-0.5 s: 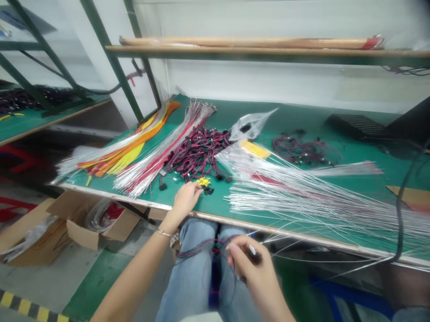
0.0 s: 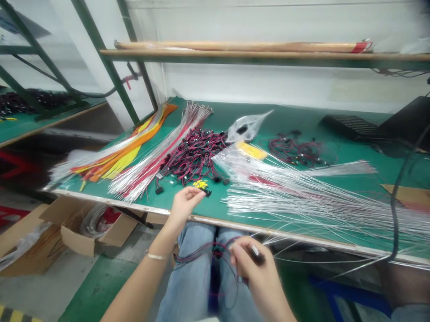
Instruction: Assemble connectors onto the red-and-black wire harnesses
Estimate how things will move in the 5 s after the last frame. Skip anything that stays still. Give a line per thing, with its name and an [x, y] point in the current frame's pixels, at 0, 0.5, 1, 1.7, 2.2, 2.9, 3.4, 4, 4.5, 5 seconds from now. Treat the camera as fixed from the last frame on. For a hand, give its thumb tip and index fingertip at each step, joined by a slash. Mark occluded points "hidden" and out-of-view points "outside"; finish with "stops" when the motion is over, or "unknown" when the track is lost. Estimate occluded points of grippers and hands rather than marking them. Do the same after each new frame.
red-and-black wire harness: [226, 252] [234, 263] [234, 264] [232, 268] [232, 266] [213, 266] [221, 257] [224, 258] [230, 252] [234, 249]
small black connector: [201, 191] [228, 232] [228, 233] [228, 235] [228, 243] hidden hidden hidden hidden hidden
left hand: [208, 194]/[204, 194] [232, 234]/[230, 231] [232, 235]/[229, 232] [232, 236]/[228, 233] [230, 240]/[227, 234] [146, 203]/[147, 220] unknown
right hand: [232, 242]/[233, 257] [231, 244]/[232, 259] [233, 244]/[235, 261] [231, 245]/[233, 258] [228, 244]/[230, 257] [220, 267]/[219, 286] [233, 255]/[235, 266] [239, 223]/[221, 225] [227, 237]/[222, 230] [226, 236]/[227, 238]

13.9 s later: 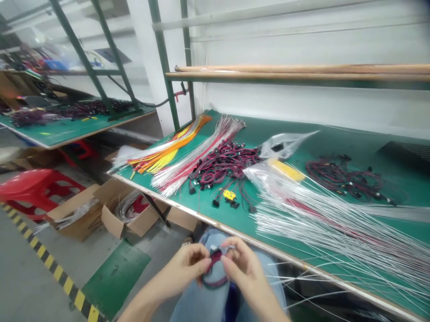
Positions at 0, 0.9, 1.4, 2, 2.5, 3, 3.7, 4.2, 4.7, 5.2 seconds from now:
red-and-black wire harness: [214, 268] [217, 248] [228, 261] [227, 255] [227, 258] [233, 257] [230, 261] [228, 259] [228, 261] [229, 263]
right hand: [223, 255]/[220, 250] [239, 229]/[226, 233] [253, 225]/[240, 225] [237, 242]/[223, 232] [242, 242]/[229, 237] [239, 241]/[231, 240] [238, 246]/[230, 242] [230, 244]/[222, 239] [232, 235]/[222, 234] [235, 237]/[232, 246]

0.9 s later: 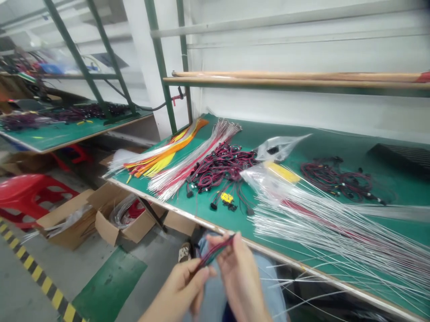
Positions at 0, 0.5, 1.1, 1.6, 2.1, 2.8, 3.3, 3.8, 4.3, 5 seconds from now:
red-and-black wire harness: [215, 251] [226, 264] [225, 258] [225, 261] [230, 260] [227, 264] [226, 263] [226, 264] [226, 267] [224, 247]
right hand: [236, 231]/[223, 236] [250, 227]/[238, 228] [235, 244]/[220, 235] [239, 244]/[226, 239] [237, 243]/[229, 242] [236, 248]/[228, 244] [227, 246]/[220, 242] [230, 238]/[219, 237] [233, 239]/[230, 248] [223, 244]/[215, 232]

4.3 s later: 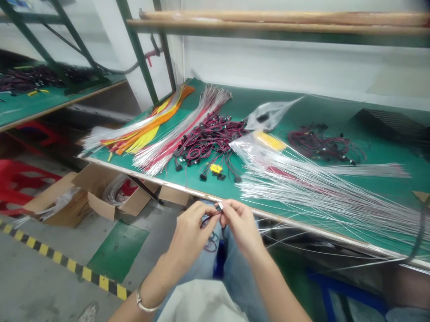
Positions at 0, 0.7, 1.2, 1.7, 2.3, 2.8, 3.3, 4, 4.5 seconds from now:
red-and-black wire harness: [214, 225] [211, 210] [218, 210] [224, 210] [217, 220] [216, 213] [219, 231] [239, 233] [238, 231]
right hand: [219, 203]/[217, 211] [210, 208]/[203, 199] unknown

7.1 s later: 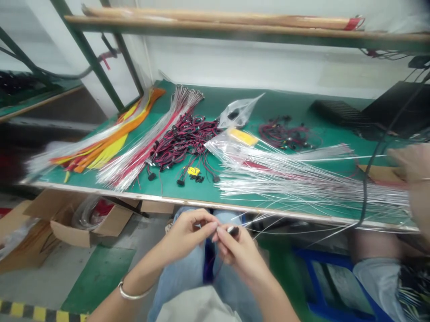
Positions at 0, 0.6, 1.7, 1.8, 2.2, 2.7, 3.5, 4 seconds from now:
red-and-black wire harness: [223, 237] [225, 248] [224, 248] [225, 245] [220, 238] [222, 225] [217, 222] [226, 241]
small yellow connector: [216, 224] [218, 229] [218, 228] hidden hidden hidden [230, 240] [228, 255]
small black connector: hidden hidden hidden hidden hidden hidden [193, 178] [218, 216]
left hand: [217, 223]/[221, 228] [220, 223]/[217, 222] [219, 226]/[218, 224] [220, 230]/[219, 218] [205, 222]/[210, 227] [212, 212]/[216, 218] [193, 180]/[192, 180] [222, 219]/[217, 217]
right hand: [217, 225]/[215, 240] [221, 235]/[218, 247] [219, 230]/[216, 234] [222, 229]/[221, 219] [213, 234]/[219, 247] [216, 219]/[217, 232] [224, 214]/[227, 225] [222, 224]/[227, 238]

